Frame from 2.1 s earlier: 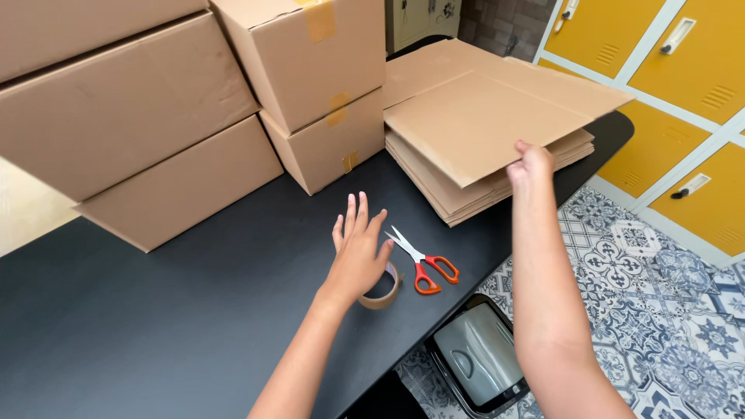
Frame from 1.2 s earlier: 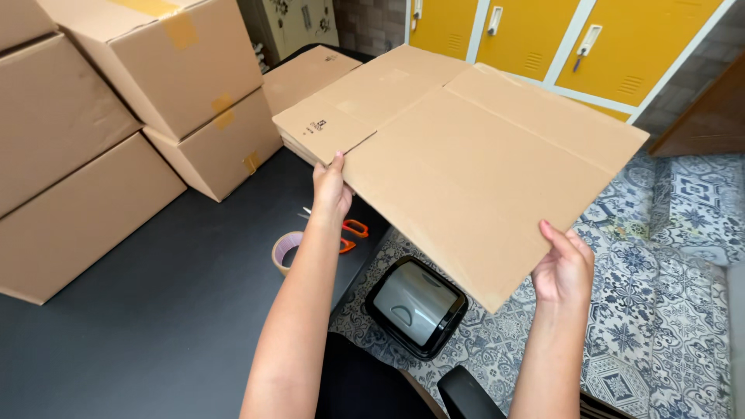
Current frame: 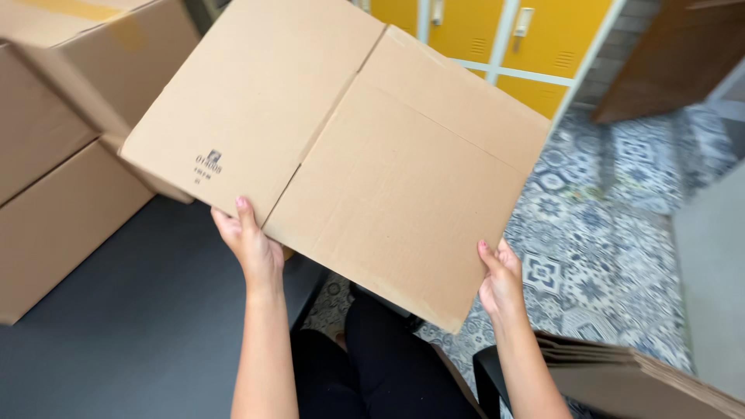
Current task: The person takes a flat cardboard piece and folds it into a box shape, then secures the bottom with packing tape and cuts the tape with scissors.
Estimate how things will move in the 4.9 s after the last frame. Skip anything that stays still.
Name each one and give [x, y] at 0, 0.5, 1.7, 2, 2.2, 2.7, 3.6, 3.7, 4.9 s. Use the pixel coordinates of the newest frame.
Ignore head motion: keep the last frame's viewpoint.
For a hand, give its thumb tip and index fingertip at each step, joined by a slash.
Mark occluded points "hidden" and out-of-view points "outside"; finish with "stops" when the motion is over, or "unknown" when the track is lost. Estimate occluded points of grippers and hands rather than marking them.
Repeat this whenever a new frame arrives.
brown cardboard box: [343, 145] [109, 291] outside outside outside outside [72, 298] [56, 306] [24, 305]
left hand: [241, 194]/[220, 185] outside outside outside outside outside [101, 317]/[96, 310] [116, 370]/[114, 365] outside
right hand: [480, 242]/[485, 226] [327, 230]/[329, 208] [188, 312]/[185, 278] outside/[134, 382] outside/[132, 412] [184, 392]/[157, 336] [227, 294]/[226, 289] [226, 297]/[223, 290] [211, 403]/[163, 401]

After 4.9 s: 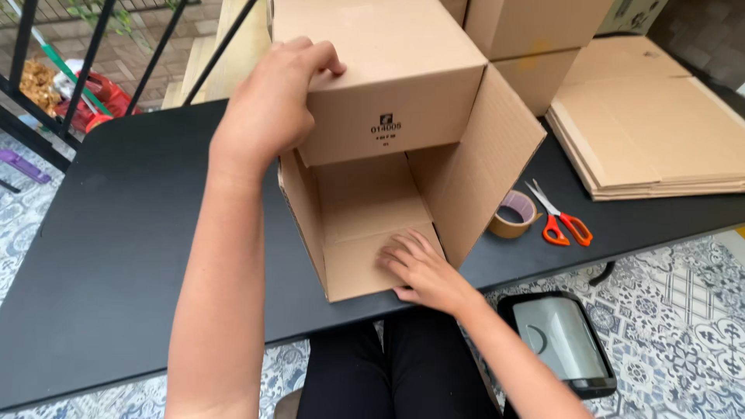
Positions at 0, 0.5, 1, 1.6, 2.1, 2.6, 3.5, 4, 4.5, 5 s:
brown cardboard box: [390, 134] [394, 131] [395, 126] [395, 124] [384, 99] [369, 99] [373, 115] [365, 109] [349, 114] [355, 161]
left hand: [275, 110]/[331, 83] [311, 75]/[334, 81] [303, 110]/[321, 80] [325, 92]/[323, 78] [329, 77]/[306, 67] [316, 85]/[313, 59] [215, 140]/[219, 110] [256, 102]/[207, 98] [206, 118]/[182, 85] [228, 187]/[217, 157]
right hand: [396, 288]/[379, 258] [403, 199]/[393, 200] [412, 200]/[387, 185] [393, 186]/[399, 186] [427, 188]/[411, 173] [390, 146]/[386, 116] [363, 231]/[400, 206] [330, 239]/[317, 240] [473, 80]/[472, 82] [310, 188]/[343, 157]

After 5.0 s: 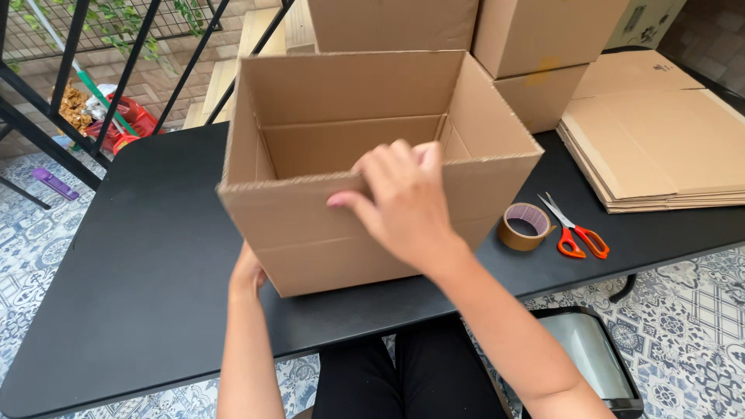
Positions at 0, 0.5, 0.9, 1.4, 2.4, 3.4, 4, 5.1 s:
brown cardboard box: [372, 175] [365, 179] [368, 190] [360, 185] [366, 195] stops
roll of brown packing tape: [524, 227] [524, 227] [524, 227] [524, 227] [524, 227] [543, 173] [354, 157] [309, 162]
left hand: [251, 200]/[241, 172] [217, 260]/[219, 193] [272, 249]/[279, 226] [287, 212]/[274, 161] [364, 192]/[356, 171] [361, 193]/[355, 172] [347, 198]/[318, 151] [279, 169]/[289, 175]
right hand: [333, 200]/[364, 171] [475, 163]/[491, 130] [475, 187]/[474, 182] [450, 203]/[447, 184] [450, 198]/[447, 178] [545, 193]/[548, 198] [375, 145]/[372, 142] [329, 165]/[281, 161]

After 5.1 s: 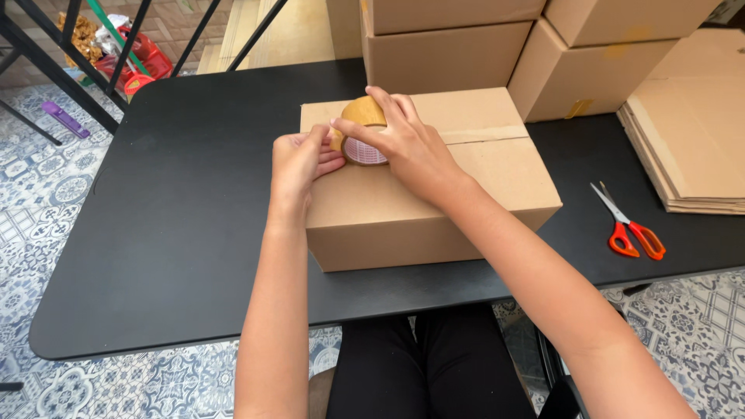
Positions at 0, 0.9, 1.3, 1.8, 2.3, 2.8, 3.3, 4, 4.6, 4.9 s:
roll of brown packing tape: [364, 132] [342, 134] [330, 135] [328, 133] [329, 136] [327, 138] [350, 132] [481, 122] [506, 116] [571, 119]
left hand: [328, 136]/[336, 143] [287, 150]/[289, 157] [277, 156]/[279, 162] [294, 162]/[299, 171] [297, 165]/[300, 173] [278, 161]/[250, 129] [335, 183]/[284, 107] [340, 181]/[295, 105] [368, 194]/[334, 95] [369, 193]/[341, 94]
right hand: [391, 138]/[339, 129] [375, 141]/[333, 111] [360, 137]/[312, 109] [355, 136]/[321, 104] [360, 146]/[322, 110] [351, 143]/[325, 104] [380, 140]/[343, 101] [501, 126]/[479, 91] [528, 112]/[502, 75] [592, 109]/[567, 82]

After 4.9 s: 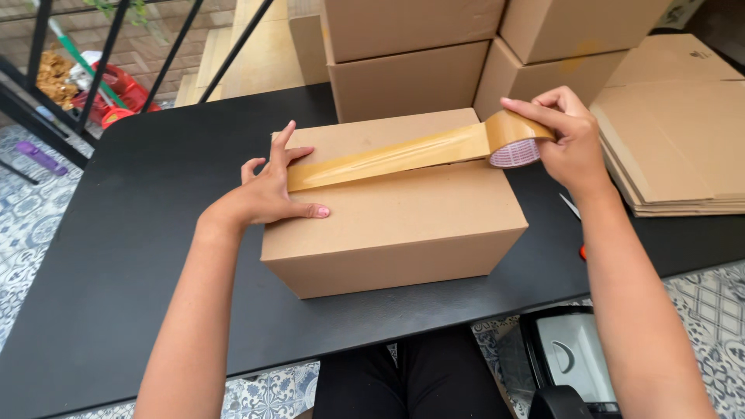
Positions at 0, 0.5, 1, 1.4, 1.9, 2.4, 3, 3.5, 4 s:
brown cardboard box: [390, 201] [395, 200] [395, 201] [396, 200] [396, 203] [387, 200] [378, 198] [399, 199] [402, 212]
roll of brown packing tape: [516, 140] [561, 152] [549, 166] [536, 176] [525, 182] [522, 183] [484, 281] [431, 313] [416, 318]
left hand: [327, 223]/[292, 126] [330, 208]/[301, 125] [328, 220]/[297, 125] [331, 220]/[298, 129] [448, 191]/[375, 160] [528, 197]/[481, 142] [450, 265]/[486, 208] [393, 284]/[459, 269] [421, 310]/[389, 294]
right hand: [540, 126]/[510, 102] [584, 141]/[555, 113] [559, 145]/[542, 130] [545, 163]/[529, 144] [525, 173]/[511, 157] [527, 175]/[514, 159] [512, 291]/[498, 243] [434, 337]/[441, 291] [424, 336]/[429, 297]

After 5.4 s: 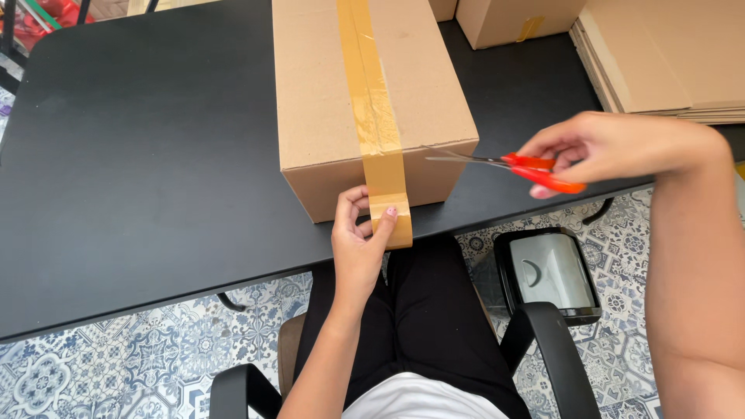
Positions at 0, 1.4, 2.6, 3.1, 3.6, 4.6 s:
roll of brown packing tape: [390, 221] [384, 222] [503, 169] [508, 145] stops
orange-handled scissors: [518, 166] [443, 182] [569, 154] [555, 143] [553, 144] [532, 142]
left hand: [393, 209]/[378, 194] [383, 211]/[366, 196] [532, 180]/[533, 168] [529, 165]/[544, 149] [536, 176]/[556, 143] [354, 221]/[340, 195]
right hand: [538, 197]/[509, 175] [465, 205]/[459, 181] [566, 176]/[583, 166] [558, 167]/[570, 156] [567, 154]/[577, 149] [384, 178]/[391, 174]

